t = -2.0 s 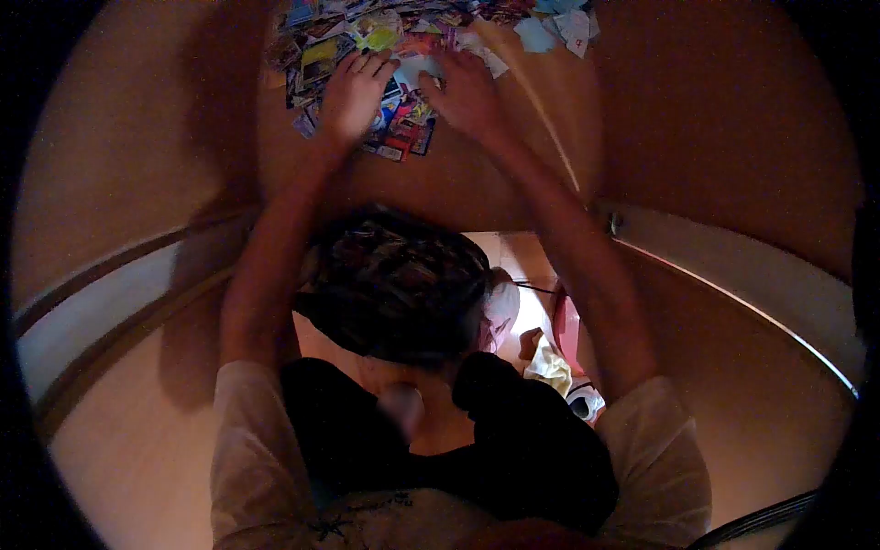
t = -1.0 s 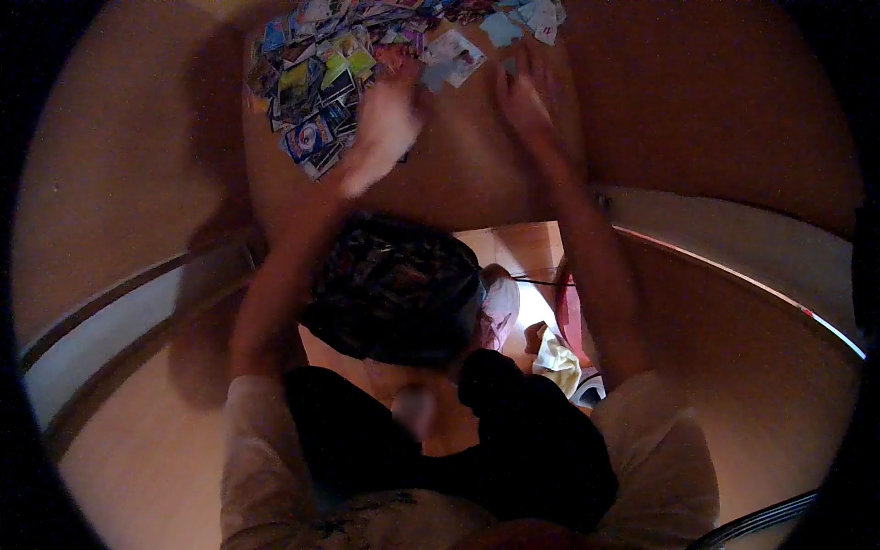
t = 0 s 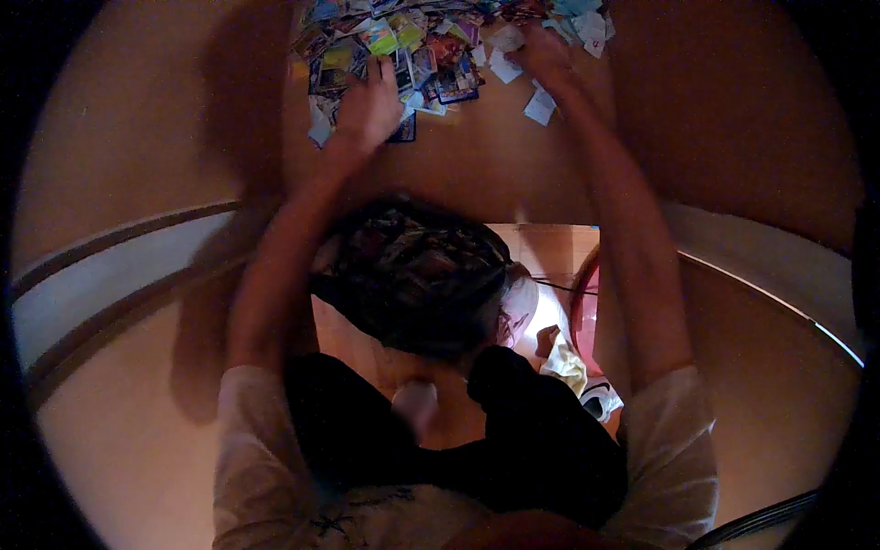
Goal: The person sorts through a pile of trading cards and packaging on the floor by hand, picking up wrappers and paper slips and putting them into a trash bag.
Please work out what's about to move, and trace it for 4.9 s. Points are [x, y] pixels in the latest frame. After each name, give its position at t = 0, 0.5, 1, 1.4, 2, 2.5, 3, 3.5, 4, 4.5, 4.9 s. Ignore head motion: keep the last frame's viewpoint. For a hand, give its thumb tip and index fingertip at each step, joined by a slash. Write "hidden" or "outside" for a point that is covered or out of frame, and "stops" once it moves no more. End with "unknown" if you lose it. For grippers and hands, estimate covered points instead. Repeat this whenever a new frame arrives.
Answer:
pile of trading cards: [385, 58] [389, 79] [389, 79] [389, 79] [389, 79] [370, 71] [350, 64] [375, 29] [368, 19] [360, 15] [380, 26]
blue foil packaging: hidden hidden [288, 66] [378, 133] [380, 257] [352, 295] hidden hidden hidden hidden hidden
white printed wrapper: hidden hidden [513, 52] [476, 121] [404, 254] [373, 315] [341, 327] hidden hidden hidden hidden
left hand: [395, 99]/[380, 56] [316, 80]/[303, 51] [288, 100]/[269, 93] [378, 118]/[374, 107] [371, 256]/[379, 234] [381, 227]/[375, 219] [378, 158]/[371, 130] [382, 70]/[360, 38] [380, 55]/[359, 21] [379, 48]/[352, 14] [398, 61]/[368, 27]
right hand: [506, 56]/[520, 29] [508, 58]/[518, 38] [490, 49]/[509, 39] [484, 111]/[488, 75] [404, 246]/[411, 231] [378, 322]/[372, 285] [378, 274]/[368, 245] [452, 5]/outside outside outside outside

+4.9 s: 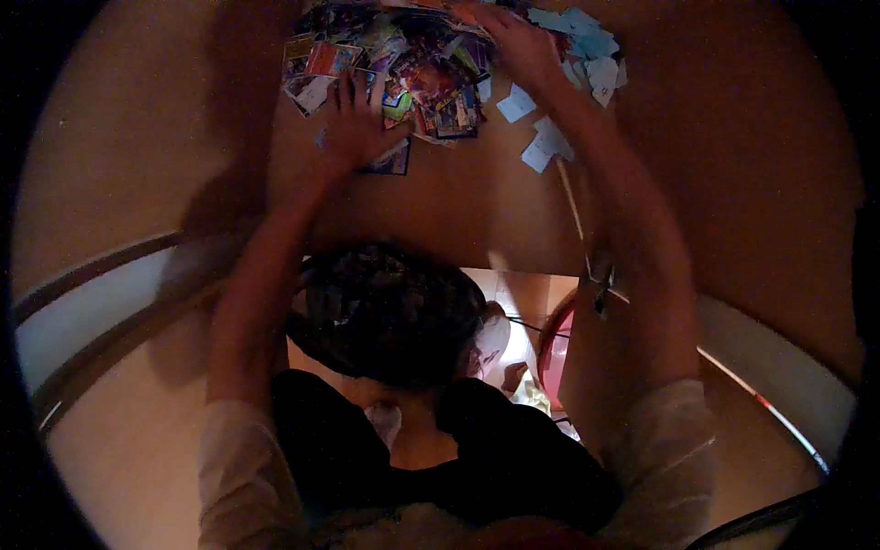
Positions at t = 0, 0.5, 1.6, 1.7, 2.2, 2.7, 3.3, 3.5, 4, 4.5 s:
pile of trading cards: [392, 76] [345, 249] hidden hidden [316, 256] [325, 170] [407, 53] [419, 40] [442, 29] [433, 34]
black trash bag: [388, 312] [388, 312] [388, 312] [388, 312] [319, 408] [390, 310] stops
bunch of blue and orange wrappers: [447, 14] [410, 373] [327, 414] [323, 415] hidden hidden hidden hidden hidden hidden
trading card with yellow picture: hidden hidden [419, 263] [419, 263] [419, 263] [454, 237] hidden hidden hidden hidden
red booster wrapper: [433, 82] [433, 82] [433, 82] [433, 82] [433, 82] [433, 82] [433, 82] [433, 82] [470, 32] [470, 41]
left hand: [407, 128]/[378, 78] [337, 248]/[329, 218] [349, 312]/[340, 305] [350, 312]/[342, 305] [336, 275]/[342, 263] [336, 241]/[298, 177] [391, 108]/[372, 61] [397, 90]/[383, 47] [412, 80]/[401, 36] [368, 15]/outside
right hand: [491, 41]/[468, 8] [405, 369]/[423, 326] [353, 424]/[343, 393] [349, 420]/[339, 391] [326, 447]/[314, 434] [395, 338]/[415, 317] [424, 114]/[438, 87] [516, 41]/[542, 33] [508, 29]/[526, 18] outside

